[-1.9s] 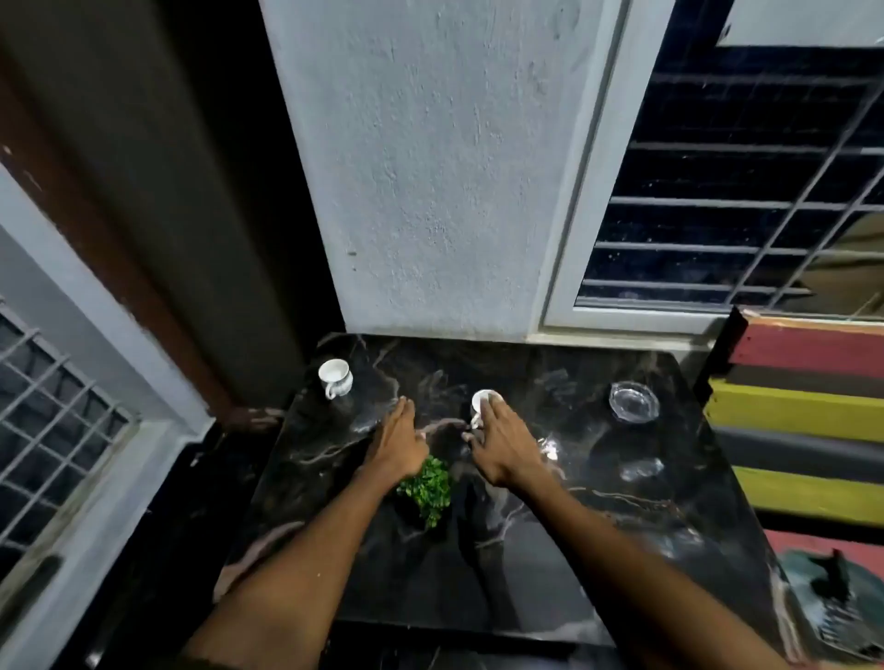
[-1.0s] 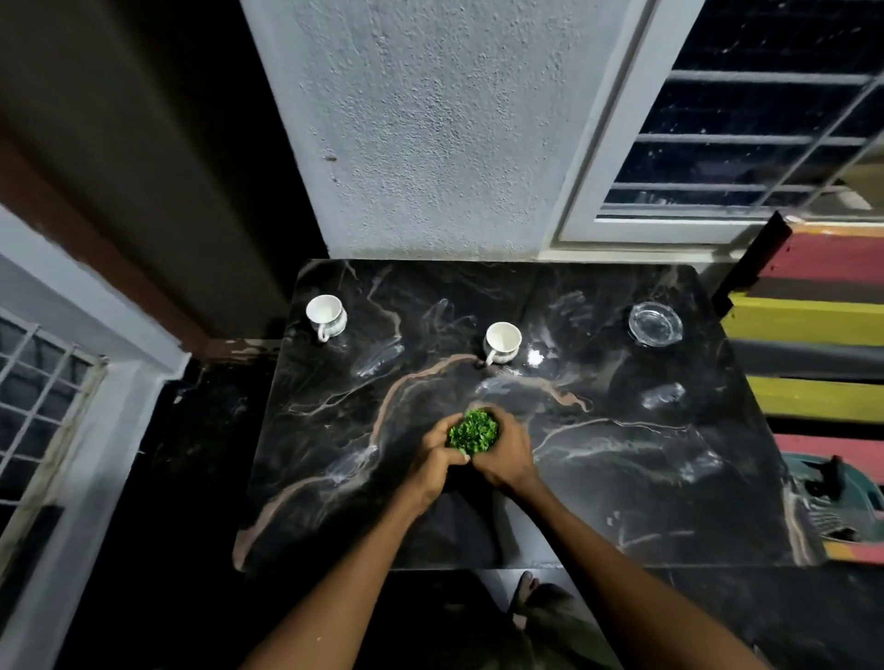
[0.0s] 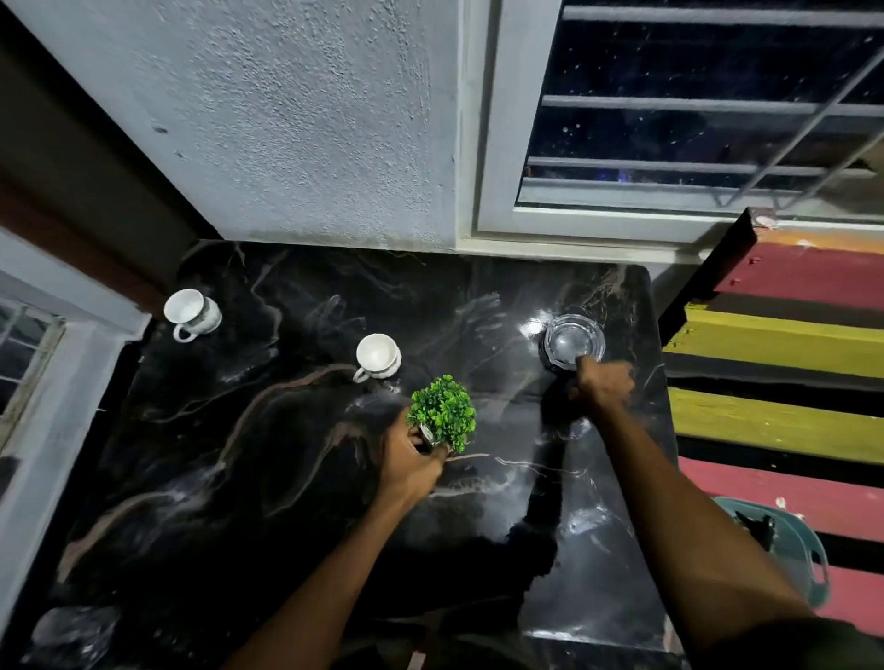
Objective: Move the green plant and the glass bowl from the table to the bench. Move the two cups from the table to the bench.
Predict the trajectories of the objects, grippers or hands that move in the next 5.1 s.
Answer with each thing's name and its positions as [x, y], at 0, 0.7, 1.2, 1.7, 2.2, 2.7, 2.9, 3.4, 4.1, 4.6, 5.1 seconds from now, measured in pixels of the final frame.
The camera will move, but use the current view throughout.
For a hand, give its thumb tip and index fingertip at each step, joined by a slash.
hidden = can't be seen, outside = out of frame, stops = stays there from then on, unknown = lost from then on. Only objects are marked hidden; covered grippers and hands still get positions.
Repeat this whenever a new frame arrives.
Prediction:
small green potted plant: [441, 413] [461, 465] [570, 512] [762, 462] [727, 403] [676, 391] [672, 393] [668, 404] [676, 406] stops
clear glass bowl: [573, 341] [564, 436] [684, 537] [829, 490] [745, 429] [711, 413] stops
left hand: [446, 452]/[433, 411] [464, 507]/[451, 469] [577, 559]/[557, 501] [766, 498]/[741, 449] [733, 427]/[713, 401] [676, 412]/[664, 393] [672, 415]/[658, 399] [669, 428]/[645, 402] [740, 439]/[734, 423] [482, 554]/[461, 494] [320, 491]/[286, 445]
right hand: [579, 357]/[603, 373] [583, 460]/[584, 465] [704, 572]/[711, 579] [854, 521]/[864, 524] [760, 444]/[769, 448] [725, 428]/[727, 429] [718, 422]/[717, 428] [719, 431]/[732, 434] [740, 436]/[736, 426] [505, 556]/[504, 514] [379, 435]/[416, 381]

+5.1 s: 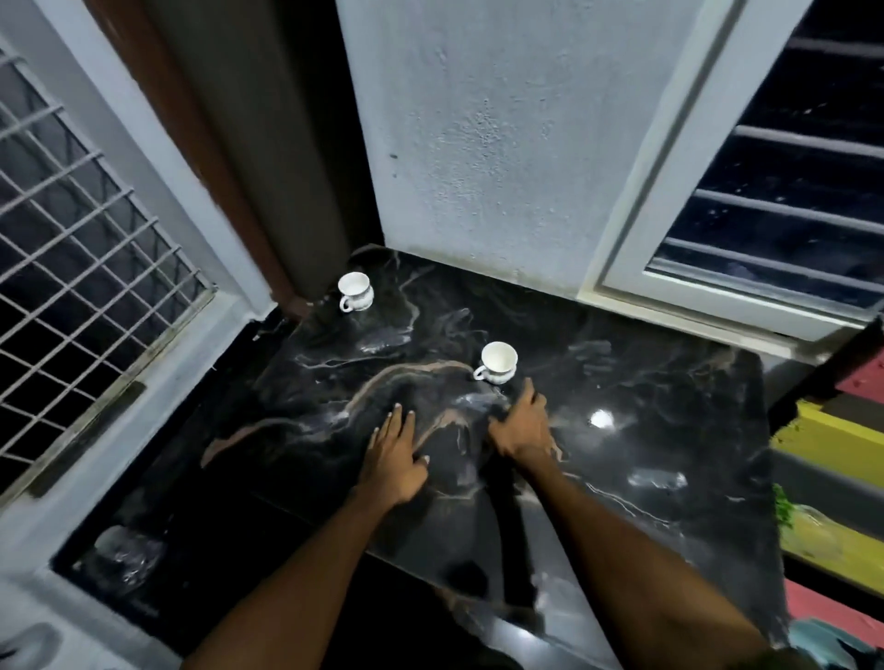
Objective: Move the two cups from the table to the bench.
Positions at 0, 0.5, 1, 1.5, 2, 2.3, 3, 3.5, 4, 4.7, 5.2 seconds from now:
white cup: [355, 292] [355, 292] [354, 289] [373, 320] [509, 508] outside outside outside [868, 552] stops
white cup: [497, 362] [497, 355] [467, 379] [460, 406] [587, 589] outside outside outside outside outside outside
left hand: [426, 453]/[408, 407] [373, 355]/[358, 327] [347, 303]/[344, 307] [365, 335]/[367, 341] [487, 532]/[487, 546] outside outside outside [876, 578]/[878, 576] outside/[882, 581] outside
right hand: [489, 421]/[528, 387] [461, 353]/[515, 348] [441, 377]/[471, 372] [427, 398]/[463, 396] [551, 581]/[599, 577] outside outside outside outside outside outside

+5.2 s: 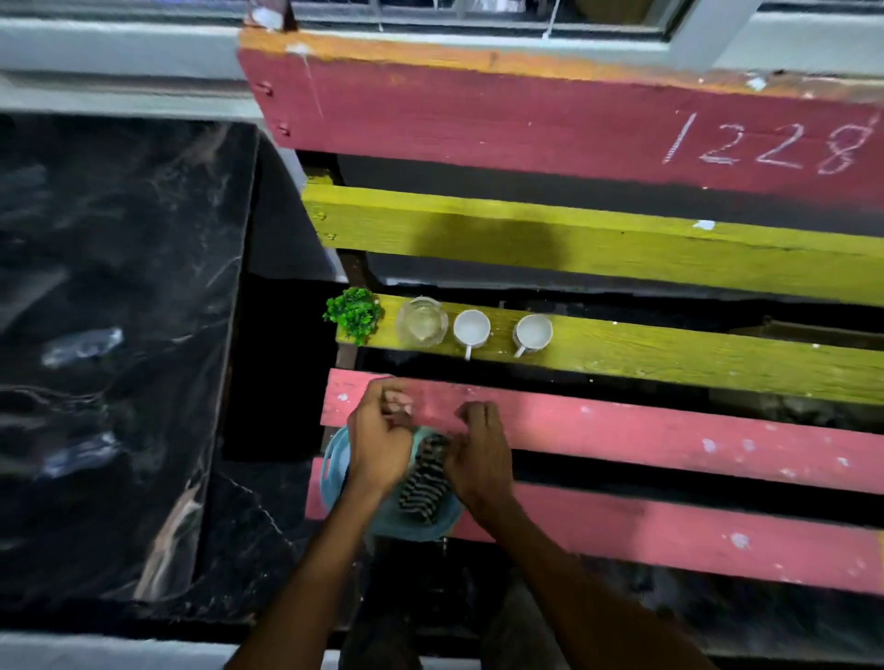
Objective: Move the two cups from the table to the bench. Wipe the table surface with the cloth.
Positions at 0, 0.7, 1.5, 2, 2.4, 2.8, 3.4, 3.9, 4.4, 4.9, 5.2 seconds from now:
white spray bottle with black nozzle: [355, 464] [355, 464] [321, 512] outside outside outside outside outside outside outside outside
striped cloth: [425, 478] [426, 472] [409, 485] [277, 496] [167, 528] [135, 477] [139, 480] [126, 432] [115, 421] [172, 368] [28, 474]
left hand: [388, 418]/[407, 394] [360, 509]/[356, 440] [330, 473]/[318, 455] [102, 632]/[127, 585] outside outside outside outside outside outside outside
right hand: [461, 447]/[458, 424] [395, 508]/[433, 482] [405, 467]/[405, 487] [257, 564]/[272, 549] [145, 555]/[104, 563] [96, 510]/[68, 521] [94, 514]/[67, 500] [75, 446]/[47, 423] [47, 483]/[64, 469] [115, 406]/[144, 351] outside

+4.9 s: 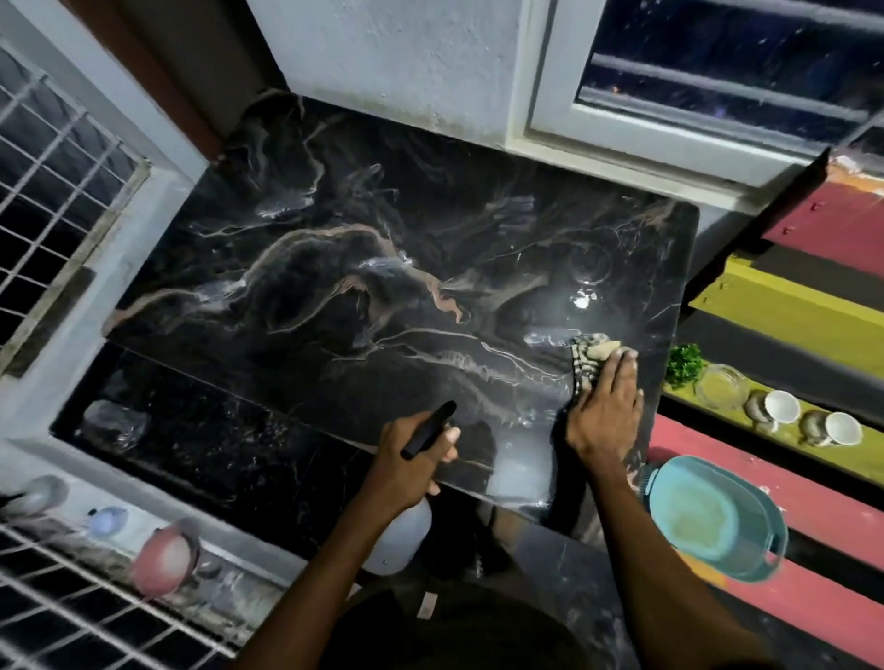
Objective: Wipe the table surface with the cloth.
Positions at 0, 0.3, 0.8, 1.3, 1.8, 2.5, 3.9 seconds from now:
white spray bottle with black nozzle: [401, 522] [378, 511] [363, 485] [342, 491] [341, 474] [438, 443] [434, 372]
striped cloth: [595, 370] [478, 415] [481, 383] [533, 388] [577, 464] [631, 398] [626, 315]
left hand: [453, 430]/[452, 437] [440, 423]/[437, 431] [430, 407]/[422, 418] [402, 413]/[401, 418] [405, 404]/[404, 409] [511, 379]/[508, 388] [479, 298]/[480, 305]
right hand: [588, 390]/[621, 357] [456, 432]/[471, 393] [456, 395]/[478, 360] [504, 373]/[542, 360] [552, 463]/[578, 431] [607, 397]/[637, 371] [602, 316]/[623, 292]

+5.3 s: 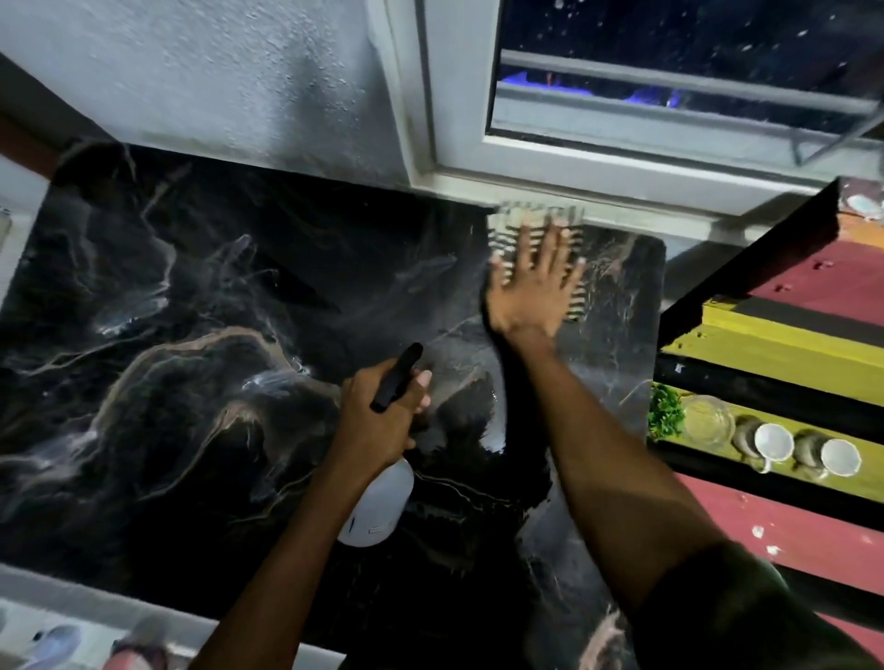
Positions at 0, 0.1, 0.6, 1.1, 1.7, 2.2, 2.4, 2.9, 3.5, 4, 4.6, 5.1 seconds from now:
white spray bottle with black nozzle: [378, 492] [365, 490] [309, 504] [278, 519] [215, 589] [167, 644] [133, 663] outside outside outside outside outside
striped cloth: [536, 258] [441, 273] [490, 255] [373, 387] [256, 425] [228, 362] [236, 502] [230, 437] [333, 377] [457, 473] [278, 506] [125, 509]
left hand: [424, 372]/[426, 387] [410, 368]/[414, 380] [342, 382]/[348, 399] [302, 394]/[305, 408] [235, 450]/[239, 455] [180, 501]/[191, 514] [150, 515]/[162, 514] [157, 539]/[169, 549] [210, 554]/[219, 566] [221, 578]/[228, 587] [90, 570]/[105, 584] outside
right hand: [496, 256]/[531, 227] [410, 297]/[425, 255] [450, 258]/[483, 224] [360, 431]/[348, 387] [260, 480]/[246, 432] [204, 404]/[214, 354] [233, 556]/[218, 508] [210, 478]/[221, 425] [294, 402]/[316, 350] [430, 503]/[444, 448] [259, 539]/[270, 481] [115, 545]/[116, 490]

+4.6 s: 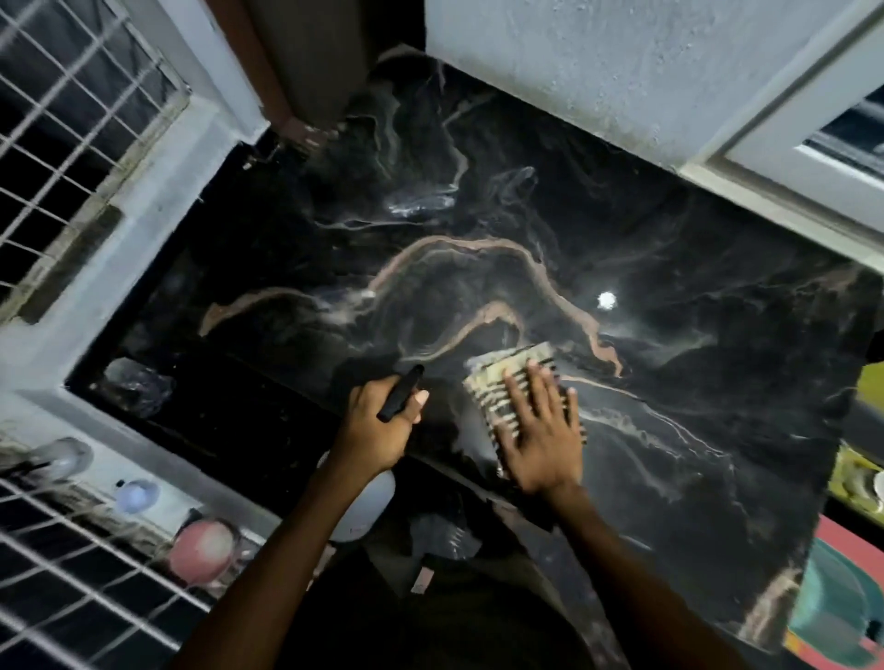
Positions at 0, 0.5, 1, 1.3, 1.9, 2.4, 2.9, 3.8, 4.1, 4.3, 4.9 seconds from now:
white spray bottle with black nozzle: [360, 495] [214, 490] [227, 452] [230, 414] [201, 427] [179, 415] [162, 400] [211, 323] [234, 296] [248, 281] [263, 235]
striped cloth: [522, 398] [394, 361] [434, 336] [414, 241] [369, 175] [293, 231] [225, 305] [454, 233] [405, 168] [383, 223] [369, 168]
left hand: [421, 389]/[413, 408] [268, 378]/[261, 403] [291, 343]/[290, 353] [269, 308]/[271, 315] [223, 321]/[232, 339] [196, 312]/[205, 325] [186, 296]/[193, 302] [264, 225]/[272, 250] [304, 206]/[302, 229] [321, 204]/[309, 225] [335, 160]/[327, 185]
right hand: [500, 420]/[514, 376] [377, 389]/[387, 343] [412, 354]/[432, 311] [380, 256]/[412, 228] [343, 190]/[362, 158] [289, 253]/[281, 219] [210, 331]/[205, 304] [439, 264]/[461, 233] [381, 186]/[407, 155] [376, 256]/[387, 215] [355, 199]/[367, 162]

